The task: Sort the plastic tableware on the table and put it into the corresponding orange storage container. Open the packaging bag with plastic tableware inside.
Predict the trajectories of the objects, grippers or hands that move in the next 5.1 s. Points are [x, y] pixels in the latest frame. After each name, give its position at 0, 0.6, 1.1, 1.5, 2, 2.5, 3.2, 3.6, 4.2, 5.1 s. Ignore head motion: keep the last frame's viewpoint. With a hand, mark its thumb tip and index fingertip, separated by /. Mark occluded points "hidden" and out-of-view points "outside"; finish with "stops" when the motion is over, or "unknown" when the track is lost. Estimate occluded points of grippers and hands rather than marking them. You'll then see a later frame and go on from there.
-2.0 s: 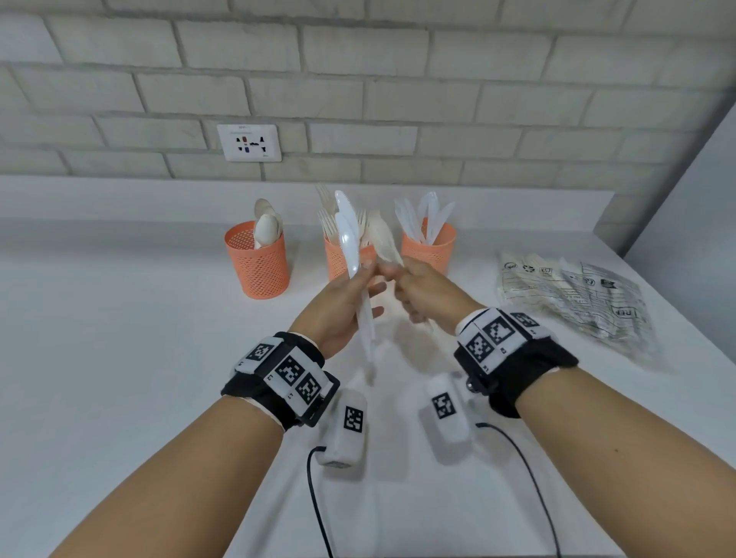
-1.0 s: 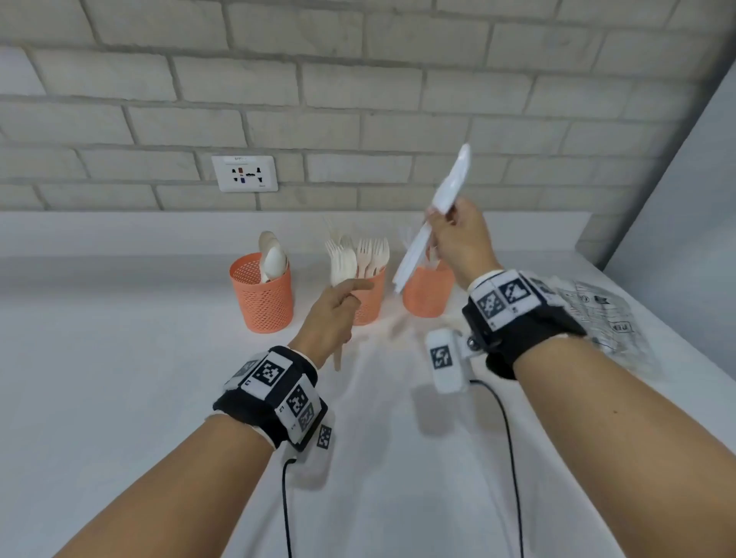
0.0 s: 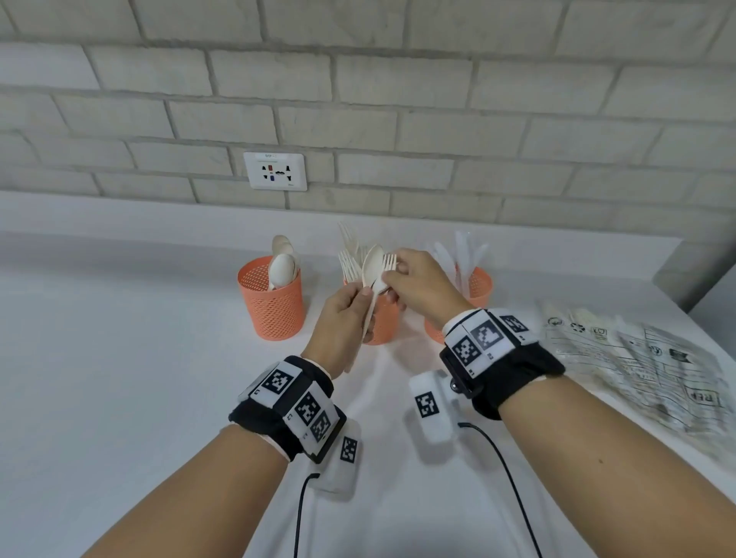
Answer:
white plastic spoon: [368, 282] [332, 274] [322, 241] [268, 266] hidden hidden hidden hidden hidden hidden
clear plastic cutlery bag: [638, 370] [638, 370] [638, 370] [638, 370] [638, 370] [624, 365] [648, 419] [636, 530] [394, 496] [409, 515]
left hand: [366, 288]/[377, 303] [329, 277]/[347, 285] [295, 267]/[259, 234] [295, 288]/[238, 249] [282, 268]/[236, 228] [528, 411]/[503, 428] [585, 447]/[576, 394] [530, 406]/[523, 359] [375, 341]/[369, 347] [401, 379]/[400, 376]
right hand: [386, 274]/[378, 270] [391, 237]/[383, 230] [345, 202]/[331, 190] [274, 238]/[259, 226] [297, 261]/[294, 255] [639, 429]/[658, 365] [688, 407]/[675, 408] [640, 402]/[649, 411] [462, 396]/[471, 407] [454, 408]/[458, 398]

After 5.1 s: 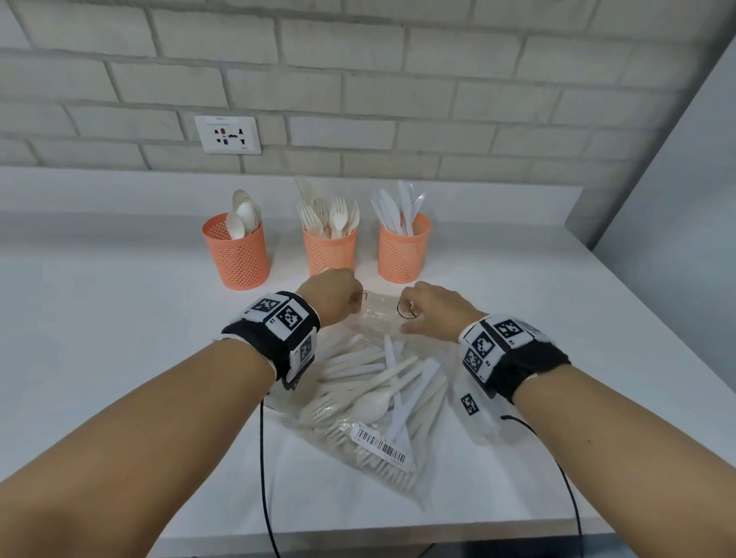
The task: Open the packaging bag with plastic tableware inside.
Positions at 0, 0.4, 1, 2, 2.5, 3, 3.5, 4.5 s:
clear plastic cutlery bag: [368, 391] [373, 386] [347, 358] [325, 293] [345, 373] [346, 362] [345, 351] [307, 342]
left hand: [358, 303]/[357, 301] [350, 266]/[350, 277] [305, 263]/[312, 263] [276, 253]/[290, 235] [350, 358]/[330, 342] [348, 331]/[345, 304] [314, 311]/[348, 325] [272, 339]/[287, 315]
right hand: [402, 321]/[405, 315] [409, 274]/[415, 287] [415, 254]/[399, 248] [400, 257]/[381, 255] [382, 326]/[392, 318] [362, 350]/[343, 347] [363, 339]/[361, 320] [299, 361]/[297, 336]

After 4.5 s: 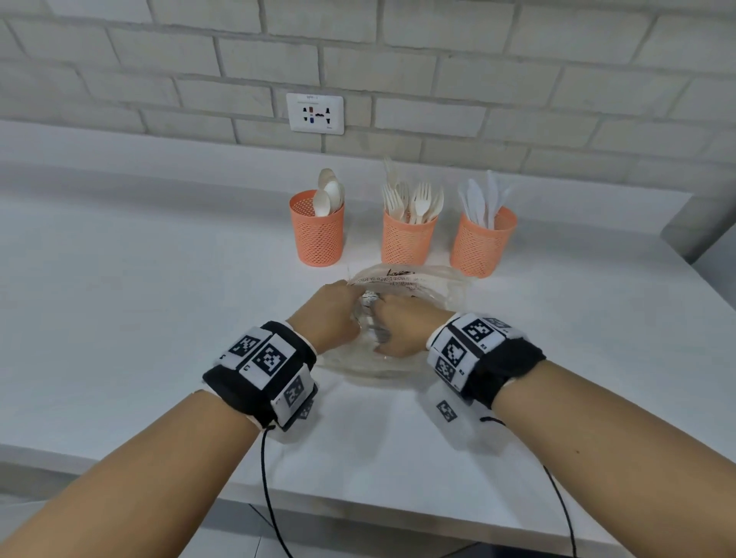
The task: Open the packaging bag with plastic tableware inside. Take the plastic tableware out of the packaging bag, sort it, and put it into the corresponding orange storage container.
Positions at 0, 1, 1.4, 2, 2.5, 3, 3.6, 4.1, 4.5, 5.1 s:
clear plastic cutlery bag: [389, 324] [390, 327] [391, 323] [398, 323] [406, 321] stops
bunch of white plastic cutlery: hidden hidden [440, 305] [459, 261] [413, 223] [359, 232] [369, 208] [379, 222] [386, 226] [386, 229]
white plastic knife: hidden hidden hidden hidden hidden hidden hidden hidden [399, 201] [418, 217]
left hand: [352, 317]/[365, 296] [387, 359]/[378, 289] [368, 346]/[349, 293] [404, 356]/[396, 303] [417, 244]/[427, 253] [375, 221]/[393, 221] [403, 184]/[419, 211] [397, 211]/[416, 202] [405, 207]/[426, 210] [413, 215]/[425, 225]
right hand: [375, 341]/[372, 317] [397, 324]/[395, 322] [475, 335]/[472, 325] [444, 297]/[450, 288] [387, 237]/[383, 245] [369, 222]/[353, 242] [398, 212]/[396, 220] [392, 215]/[392, 224] [396, 217]/[393, 216] [413, 222]/[405, 231]

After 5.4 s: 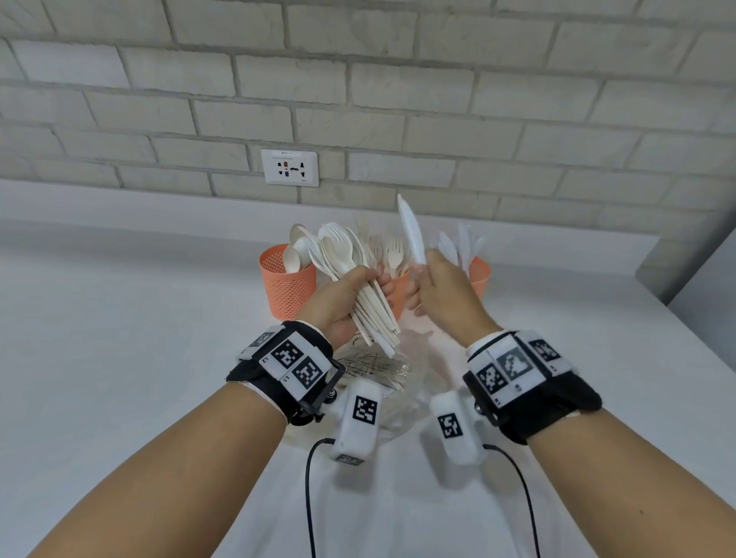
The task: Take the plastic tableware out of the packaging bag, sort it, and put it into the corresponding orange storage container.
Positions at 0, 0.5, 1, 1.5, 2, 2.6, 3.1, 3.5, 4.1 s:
bunch of white plastic cutlery: [359, 288] [378, 280] [376, 275] [381, 271] [356, 275] [366, 276] [350, 265] [359, 268] [373, 279]
white plastic knife: [415, 247] [462, 246] hidden hidden hidden hidden hidden hidden hidden
left hand: [382, 275]/[390, 283] [408, 264]/[410, 277] [396, 241]/[411, 265] [408, 249]/[414, 262] [373, 253]/[387, 262] [384, 255]/[401, 256] [371, 244]/[388, 268] [376, 249]/[403, 268] [387, 256]/[405, 259]
right hand: [416, 262]/[409, 267] [463, 253]/[459, 260] [397, 261]/[399, 242] [374, 296]/[361, 287] [385, 274]/[386, 272] [392, 260]/[392, 270] [361, 288]/[369, 289] [373, 295]/[372, 290] [414, 271]/[401, 268]

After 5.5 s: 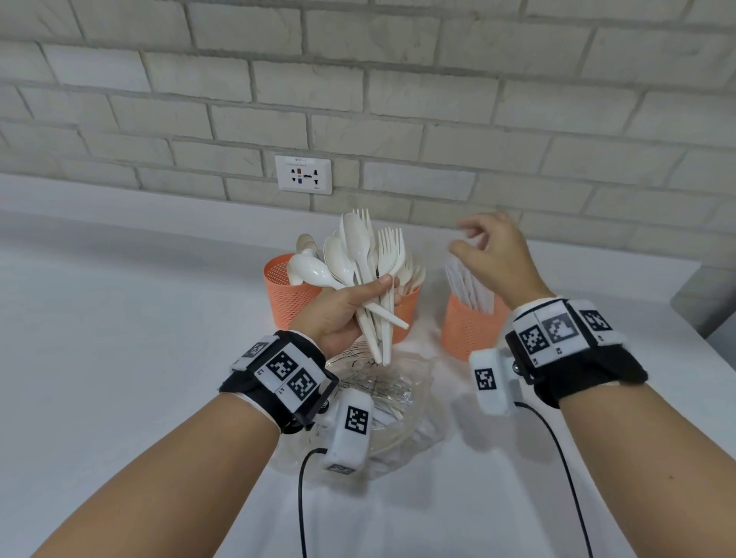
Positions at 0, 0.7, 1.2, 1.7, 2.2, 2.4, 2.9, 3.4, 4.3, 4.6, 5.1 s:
bunch of white plastic cutlery: [366, 285] [357, 300] [350, 307] [315, 289] [307, 285] [312, 285] [317, 284] [317, 287] [320, 284] [309, 278] [305, 291]
few white plastic forks: [389, 265] [418, 257] [367, 270] [409, 231] [361, 270] hidden hidden hidden hidden hidden hidden
white plastic fork: hidden [366, 252] [344, 253] [322, 253] [326, 244] [334, 244] [343, 246] [402, 269] hidden hidden hidden
left hand: [389, 280]/[395, 278] [386, 300]/[393, 295] [375, 314]/[392, 301] [337, 285]/[346, 272] [335, 277]/[325, 283] [342, 289]/[334, 287] [344, 280]/[356, 276] [342, 278]/[345, 275] [347, 295]/[351, 292] [336, 283]/[330, 288] [334, 303]/[324, 293]
right hand: [454, 241]/[457, 222] [428, 243]/[418, 240] [364, 285]/[374, 273] [417, 241]/[420, 213] [388, 247]/[378, 239] [379, 254]/[374, 257] [343, 239]/[336, 257] [412, 252]/[403, 257] [319, 239]/[323, 233] [305, 222]/[310, 218] [307, 227]/[306, 233]

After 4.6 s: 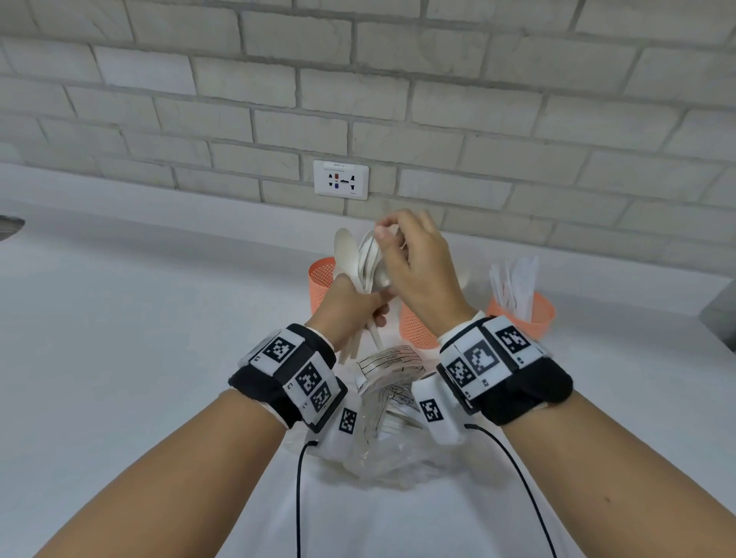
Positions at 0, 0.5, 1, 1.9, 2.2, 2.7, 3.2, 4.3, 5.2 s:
clear plastic cutlery bag: [389, 420] [389, 420] [389, 420] [389, 420] [389, 420] [389, 420] [394, 428] [416, 428] [409, 421]
bunch of white plastic cutlery: [362, 282] [359, 295] [361, 301] [344, 241] [339, 258] [337, 273] stops
left hand: [392, 288]/[384, 293] [393, 307]/[384, 297] [386, 316]/[393, 306] [365, 292]/[321, 239] [360, 297]/[318, 243] [363, 298]/[317, 240] [398, 375]/[400, 380] [395, 477]/[400, 379] [394, 444]/[379, 365]
right hand: [375, 229]/[376, 224] [372, 233]/[370, 238] [336, 279]/[339, 284] [322, 230]/[342, 196] [322, 230]/[333, 193] [316, 235]/[306, 229] [410, 397]/[409, 405] [388, 466]/[395, 435] [524, 441]/[518, 435]

